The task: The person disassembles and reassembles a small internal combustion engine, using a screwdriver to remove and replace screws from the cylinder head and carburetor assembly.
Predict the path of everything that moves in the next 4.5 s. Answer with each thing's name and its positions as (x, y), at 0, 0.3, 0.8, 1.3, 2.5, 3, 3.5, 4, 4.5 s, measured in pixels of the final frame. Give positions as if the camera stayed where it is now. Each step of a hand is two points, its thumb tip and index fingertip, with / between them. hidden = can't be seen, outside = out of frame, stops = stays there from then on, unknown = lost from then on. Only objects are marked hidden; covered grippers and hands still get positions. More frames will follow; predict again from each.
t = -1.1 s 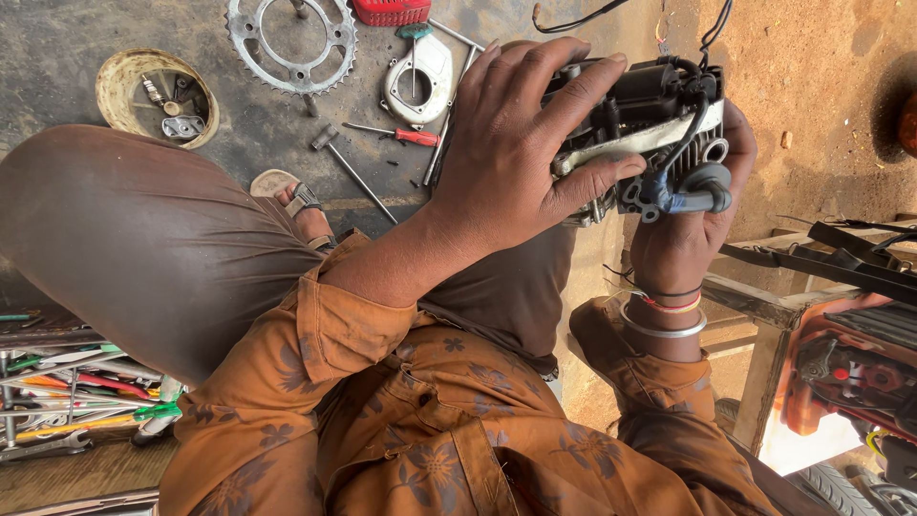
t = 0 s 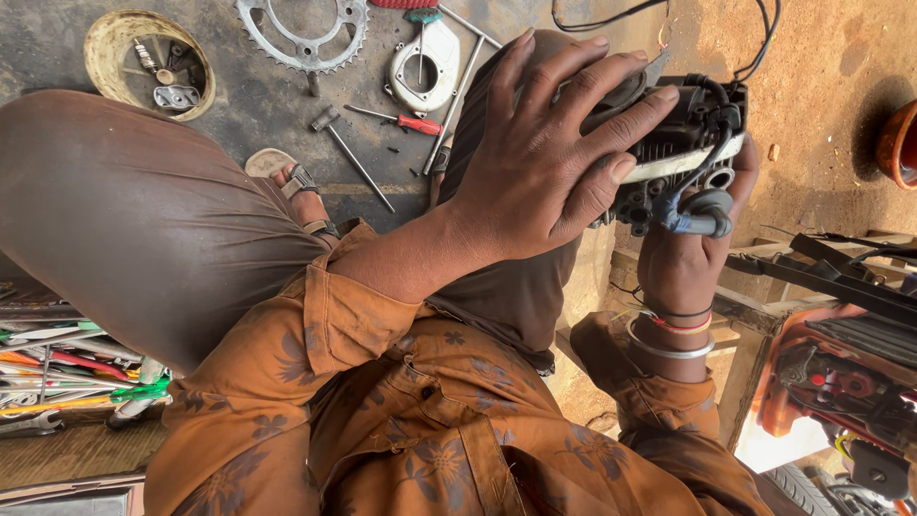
small engine with carburetor and ignition wires: (666, 151) (661, 154) (647, 152) (567, 179) (569, 173) (569, 178) (574, 183) (544, 179) (545, 168)
left hand: (620, 161)/(663, 96) (615, 161)/(663, 103) (575, 157)/(616, 84) (469, 190)/(496, 97) (479, 199)/(483, 80) (506, 162)/(512, 106) (503, 161)/(525, 119) (473, 146)/(507, 107) (477, 132)/(510, 95)
right hand: (672, 193)/(738, 140) (668, 188)/(734, 147) (670, 197)/(703, 160) (558, 264)/(674, 185) (551, 263)/(670, 198) (542, 262)/(668, 197) (534, 251)/(669, 188) (514, 272)/(651, 186) (562, 266)/(692, 185)

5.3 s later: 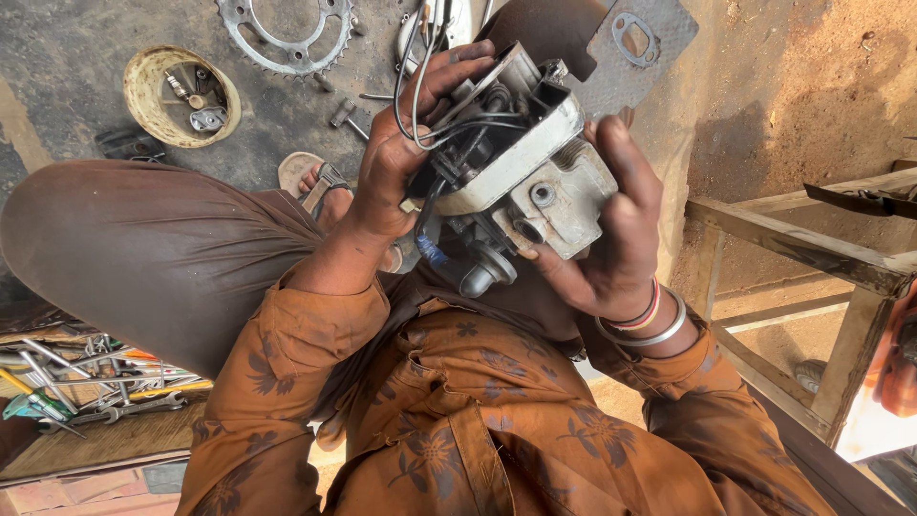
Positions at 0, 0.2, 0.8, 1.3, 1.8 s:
small engine with carburetor and ignition wires: (509, 168) (503, 167) (510, 101) outside outside
left hand: (427, 143)/(482, 78) (426, 138)/(479, 74) (404, 121)/(445, 20) outside outside
right hand: (537, 240)/(611, 192) (537, 272)/(678, 208) (502, 211)/(635, 104) (334, 2)/outside (330, 39)/outside

